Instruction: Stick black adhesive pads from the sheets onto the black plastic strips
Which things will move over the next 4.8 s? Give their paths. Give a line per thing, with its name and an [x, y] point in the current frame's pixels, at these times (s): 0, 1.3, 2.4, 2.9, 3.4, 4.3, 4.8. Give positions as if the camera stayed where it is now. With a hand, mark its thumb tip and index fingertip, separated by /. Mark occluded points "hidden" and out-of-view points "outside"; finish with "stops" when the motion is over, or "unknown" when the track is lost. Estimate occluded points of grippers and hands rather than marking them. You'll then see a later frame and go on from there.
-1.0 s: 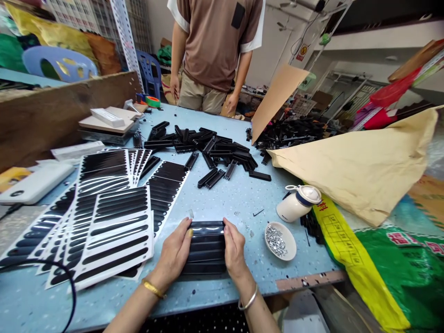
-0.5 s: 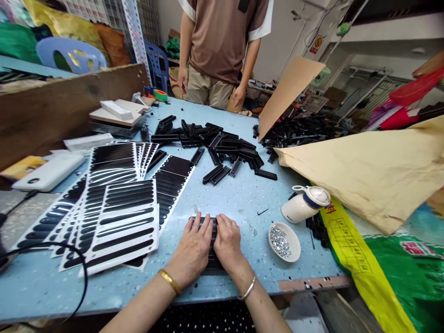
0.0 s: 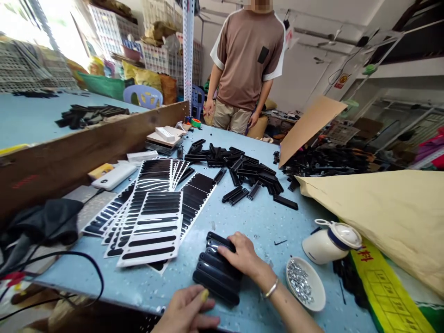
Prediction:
stack of glossy padded black strips: [219, 269] [190, 284] hidden hidden hidden hidden hidden
black lattice plastic strip: [232, 194] [232, 194] [232, 194] [232, 194] [232, 194] [223, 217] [226, 225]
bunch of loose black plastic strips: hidden hidden hidden [251, 165] [254, 170] [252, 194] [252, 194]
right hand: [223, 242]/[227, 243] [190, 287]/[196, 272] unknown

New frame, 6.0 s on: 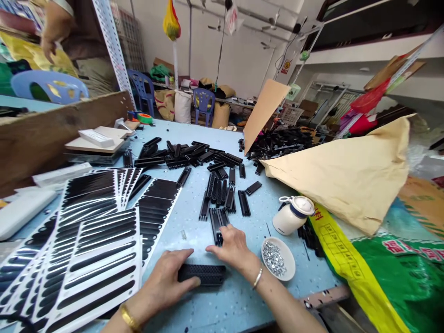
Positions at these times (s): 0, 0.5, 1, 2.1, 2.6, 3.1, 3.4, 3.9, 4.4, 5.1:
black lattice plastic strip: [201, 279] [198, 279] [198, 279] [198, 279] [198, 279] [198, 279] [198, 279] [198, 279] [198, 279] [203, 299]
black lattice plastic strip: [203, 270] [201, 269] [201, 269] [201, 269] [201, 269] [201, 269] [201, 269] [201, 269] [201, 269] [203, 287]
black lattice plastic strip: [216, 227] [217, 229] [202, 250] [200, 259] [200, 259] [200, 259] [200, 259] [200, 259] [200, 259] [203, 275]
black lattice plastic strip: [225, 219] [225, 219] [225, 219] [219, 240] [200, 251] [200, 251] [200, 251] [200, 251] [200, 251] [205, 265]
black lattice plastic strip: [205, 207] [205, 207] [205, 207] [205, 207] [203, 205] [205, 203] [205, 221] [205, 229] [202, 243] [206, 256]
left hand: [193, 278]/[196, 253] [196, 217]/[198, 226] [192, 251]/[197, 244] [200, 235]/[206, 232] [186, 224]/[187, 224] [193, 198]/[192, 196] [194, 206]/[194, 204] [191, 224]/[194, 216] [192, 241]/[186, 243] [186, 252]/[193, 247]
right hand: [215, 245]/[220, 236] [228, 242]/[228, 244] [220, 249]/[218, 255] [232, 246]/[230, 235] [201, 217]/[207, 221] [206, 212]/[211, 211] [220, 229]/[216, 219] [218, 236]/[215, 225] [217, 233]/[224, 243] [230, 241]/[219, 244]

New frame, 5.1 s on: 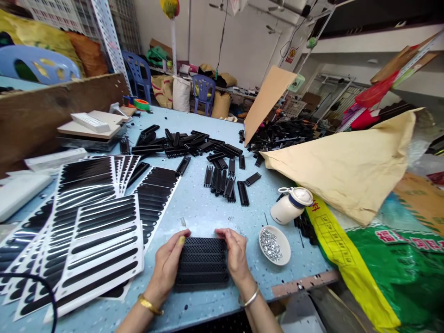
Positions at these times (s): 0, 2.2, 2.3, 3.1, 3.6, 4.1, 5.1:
black lattice plastic strip: [243, 192] [253, 187] [244, 198] [202, 236] stops
handful of small silver nuts: hidden hidden hidden hidden [270, 239] [269, 241] [200, 245]
right hand: [229, 228]/[217, 231] [250, 198]/[250, 203] [247, 209]/[244, 214] [220, 228]/[216, 239] [267, 242]/[267, 233] [272, 240]/[266, 240] [207, 251]/[202, 249]

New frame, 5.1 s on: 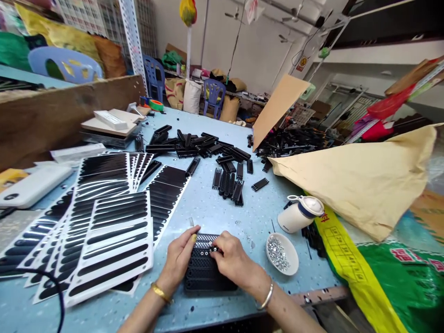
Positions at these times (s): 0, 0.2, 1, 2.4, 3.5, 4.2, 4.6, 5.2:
left hand: [196, 235]/[201, 228] [196, 237]/[200, 227] [201, 236]/[206, 238] [187, 247]/[203, 236] [172, 256]/[195, 237] [183, 247]/[197, 236] [171, 254]/[195, 237] unknown
right hand: [215, 252]/[210, 250] [225, 246]/[219, 246] [224, 243]/[220, 243] [237, 244]/[228, 245] [242, 246]/[230, 247] stops

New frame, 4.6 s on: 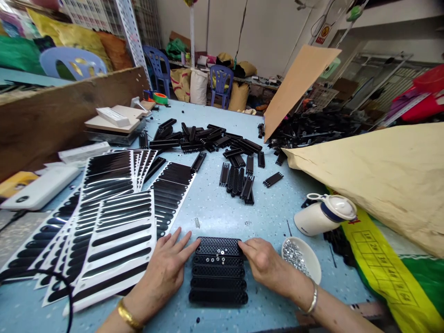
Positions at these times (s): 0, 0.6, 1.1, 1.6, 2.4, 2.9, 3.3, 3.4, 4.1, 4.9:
right hand: [250, 252]/[238, 251] [253, 252]/[238, 253] [246, 247]/[237, 251] [253, 247]/[244, 255] [245, 257]/[236, 242] [244, 252]/[233, 244] [247, 250]/[236, 242] [247, 251]/[235, 244] [244, 258]/[229, 246] [255, 262]/[239, 251]

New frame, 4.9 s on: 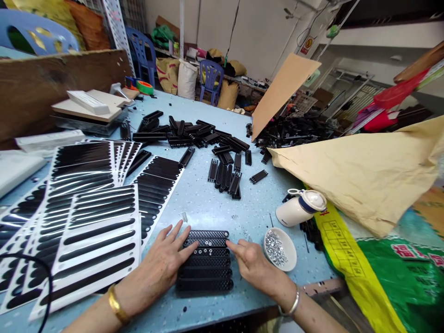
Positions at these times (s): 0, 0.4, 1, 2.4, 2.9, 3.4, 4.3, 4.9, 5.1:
left hand: [172, 257]/[198, 243] [169, 255]/[191, 243] [166, 255]/[193, 238] [166, 270]/[193, 254] [159, 272]/[186, 254] [158, 278]/[185, 254] [157, 274]/[186, 255] [162, 269]/[188, 255] [161, 269]/[186, 254]
right hand: [240, 252]/[225, 243] [239, 261]/[222, 245] [231, 248]/[221, 240] [236, 270]/[217, 253] [243, 275]/[225, 254] [243, 279]/[225, 255] [236, 261]/[226, 257] [226, 258]/[224, 253] [227, 253]/[226, 251]

